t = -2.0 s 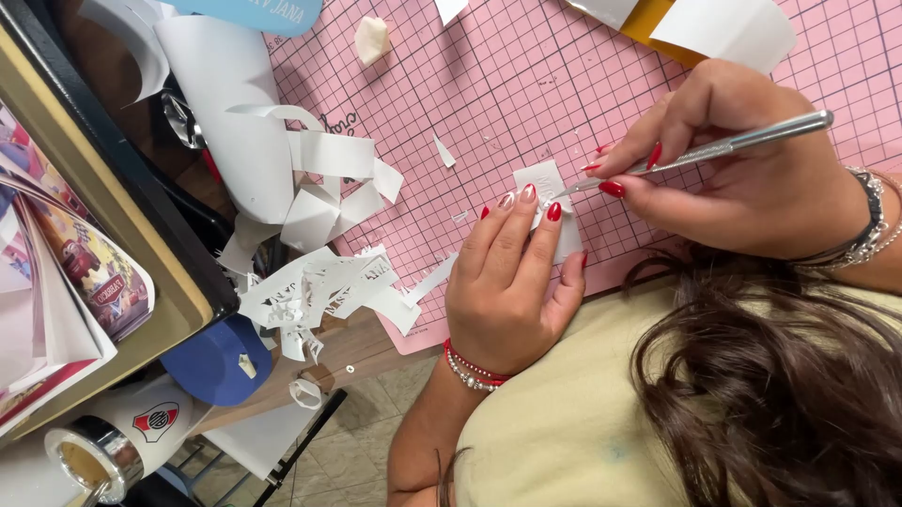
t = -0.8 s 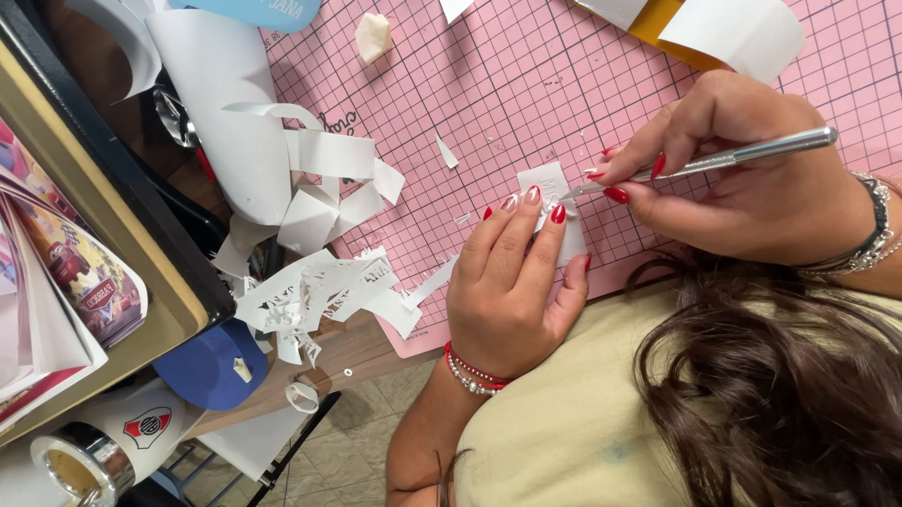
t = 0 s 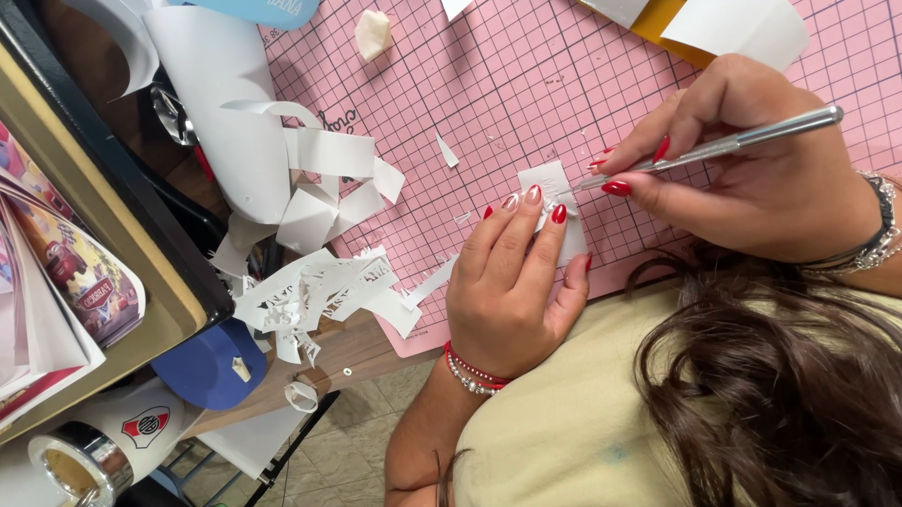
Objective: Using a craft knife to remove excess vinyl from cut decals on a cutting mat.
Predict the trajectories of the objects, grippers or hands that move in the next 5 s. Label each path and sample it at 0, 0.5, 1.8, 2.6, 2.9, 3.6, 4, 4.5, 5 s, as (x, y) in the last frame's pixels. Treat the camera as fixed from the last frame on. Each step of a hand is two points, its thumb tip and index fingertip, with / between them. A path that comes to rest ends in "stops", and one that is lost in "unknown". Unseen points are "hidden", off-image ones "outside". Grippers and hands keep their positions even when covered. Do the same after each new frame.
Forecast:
silver craft knife: (702, 154) (701, 150) (706, 148) (734, 141) (771, 137) (626, 205) (622, 210) (628, 203) (818, 242)
right hand: (621, 182)/(692, 151) (625, 183)/(688, 145) (623, 176)/(695, 140) (633, 171)/(711, 134) (766, 133)/(793, 131) (582, 192)/(564, 169) (590, 193)/(570, 161) (613, 177)/(578, 163) (830, 236)/(803, 206)

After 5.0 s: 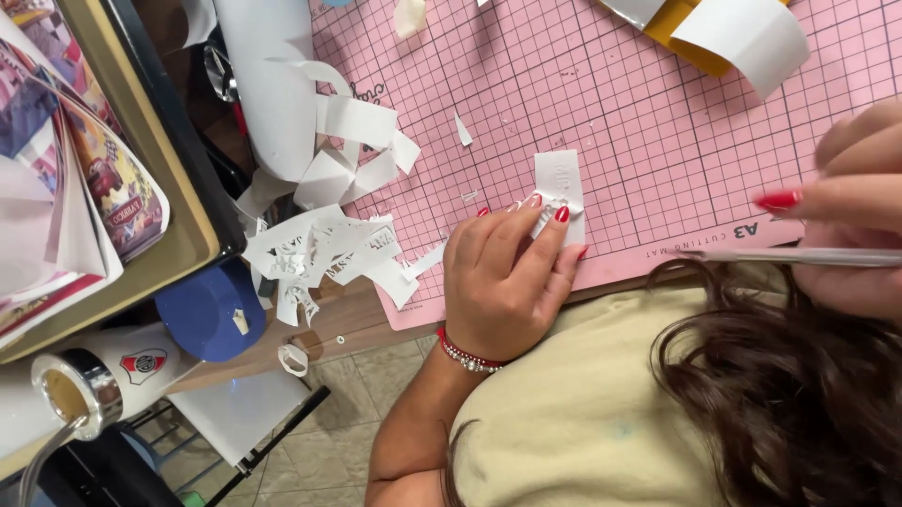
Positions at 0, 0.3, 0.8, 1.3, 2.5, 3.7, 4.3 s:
silver craft knife: (796, 256) (711, 186) (687, 205) (688, 209) (702, 217) (708, 222) (703, 214)
right hand: (809, 252)/(784, 220) (716, 201)/(681, 174) (681, 227)/(674, 202) (672, 234)/(696, 214) (688, 240)/(696, 212) (690, 233)/(688, 210) (673, 236)/(700, 211)

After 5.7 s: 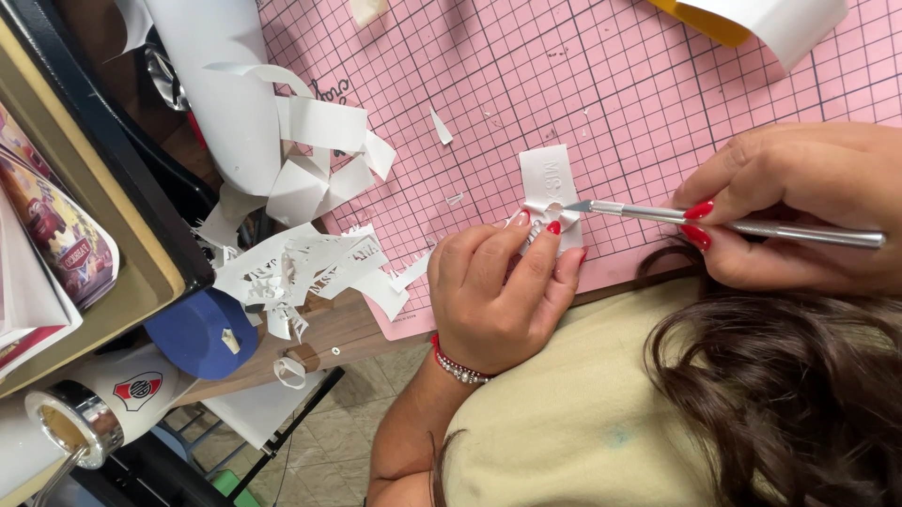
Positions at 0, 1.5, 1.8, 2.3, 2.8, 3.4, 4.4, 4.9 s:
left hand: (578, 247)/(556, 231) (577, 247)/(555, 232) (576, 248)/(555, 232) (576, 248)/(556, 232) (580, 250)/(554, 245) stops
right hand: (691, 247)/(711, 218) (685, 249)/(701, 217) (686, 248)/(705, 217) (686, 239)/(713, 218) (686, 237)/(712, 220) (688, 238)/(704, 214) (710, 237)/(700, 215) (699, 243)/(716, 214)

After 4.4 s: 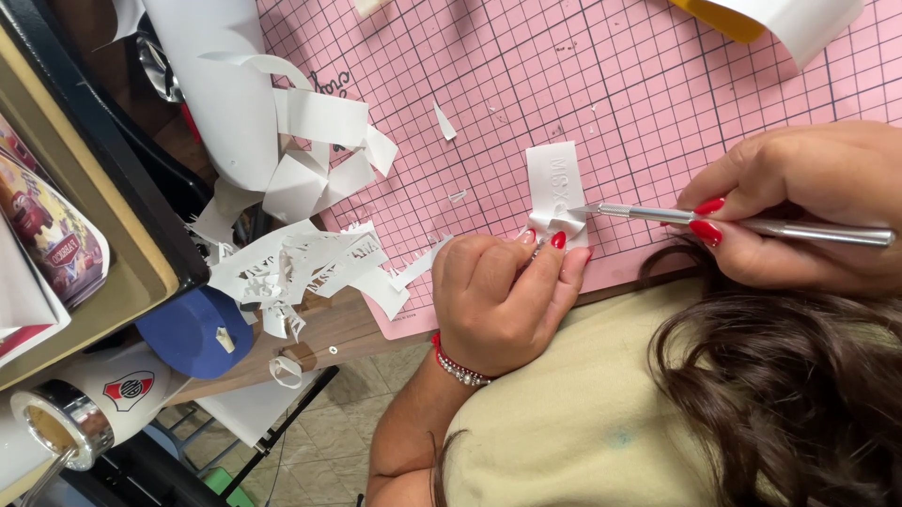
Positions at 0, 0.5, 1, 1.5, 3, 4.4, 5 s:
silver craft knife: (730, 223) (720, 221) (715, 231) (728, 238) (721, 235) (727, 249) (726, 247)
white excess vinyl piece with letter cutouts: (550, 228) (551, 228) (551, 228) (550, 231) (550, 242) (552, 255) (553, 263)
left hand: (585, 248)/(558, 250) (586, 247)/(559, 248) (585, 248)/(558, 249) (586, 247)/(553, 258) (589, 250)/(528, 296) (592, 267)/(523, 313) (591, 276)/(518, 323)
right hand: (713, 238)/(703, 215) (703, 244)/(720, 215) (693, 247)/(723, 231) (695, 249)/(736, 235) (687, 247)/(726, 236) (691, 256)/(729, 253) (689, 251)/(726, 252)

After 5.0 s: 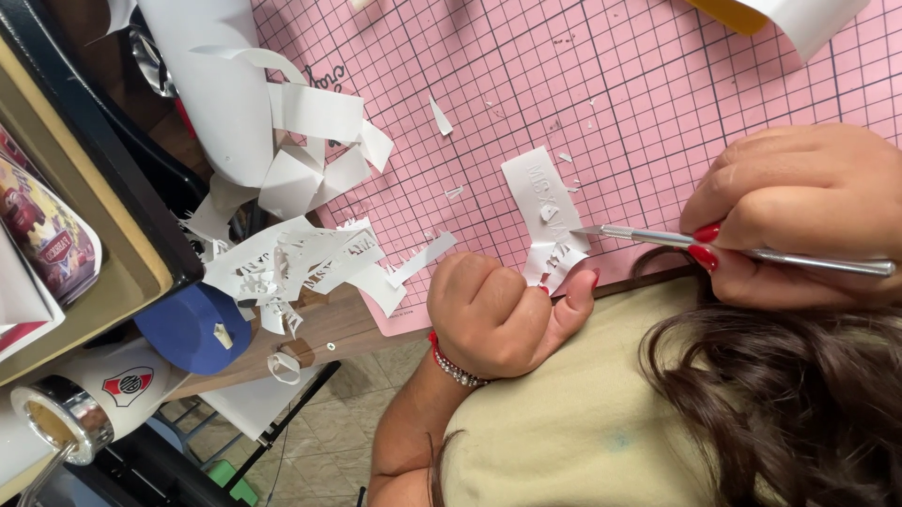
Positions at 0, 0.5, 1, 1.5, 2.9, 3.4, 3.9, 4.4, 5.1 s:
silver craft knife: (733, 248) (732, 247) (733, 252) (723, 247) (825, 207) (775, 253) (762, 237) (753, 233) (760, 248)
small white vinyl decal strip: (544, 203) (545, 205) (545, 205) (545, 205) (584, 203) (585, 197) (587, 182) (594, 192) (594, 192)
white excess vinyl piece with letter cutouts: (554, 262) (553, 270) (543, 299) (355, 292) (334, 262) stops
left hand: (593, 276)/(518, 323) (595, 279)/(518, 325) (560, 329)/(502, 346) (336, 330)/(301, 336) (561, 228)/(550, 205) (590, 248)/(567, 213) (592, 251)/(580, 218) (590, 249)/(576, 223) (589, 250)/(570, 227)
right hand: (694, 252)/(733, 253) (693, 252)/(736, 255) (693, 249)/(741, 257) (705, 264)/(742, 244) (726, 198)/(793, 171) (673, 236)/(702, 208) (656, 231)/(685, 206) (652, 224)/(686, 207) (648, 228)/(693, 217)

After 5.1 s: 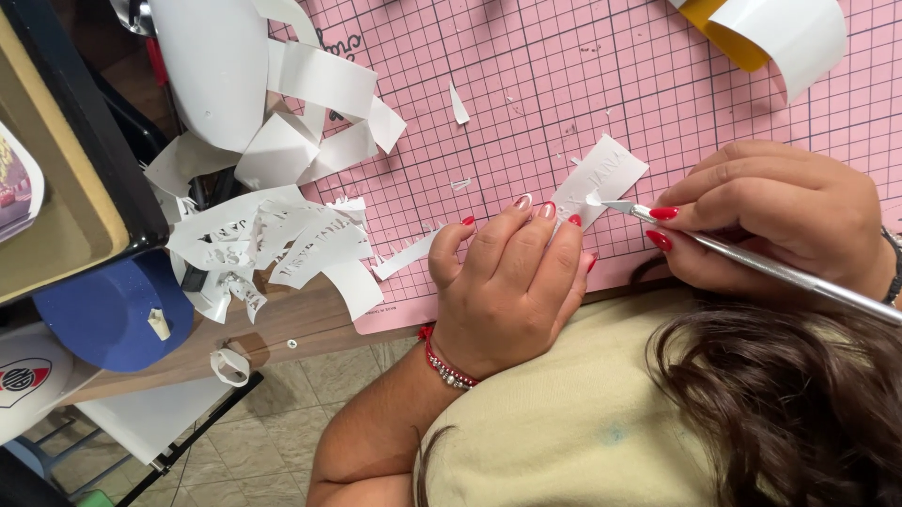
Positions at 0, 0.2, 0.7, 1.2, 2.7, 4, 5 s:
silver craft knife: (747, 258) (747, 258) (763, 271) (769, 276) (732, 268) (729, 268) (748, 267)
left hand: (590, 252)/(573, 228) (594, 252)/(567, 231) (593, 266)/(568, 224) (601, 220)/(600, 225) (567, 208)/(559, 212) (567, 192)/(552, 198) (573, 196)/(552, 208)
right hand: (645, 235)/(688, 227) (648, 236)/(684, 224) (681, 269)/(699, 237) (688, 269)/(699, 239) (656, 260)/(663, 235) (654, 263)/(663, 238) (666, 247)/(676, 232)

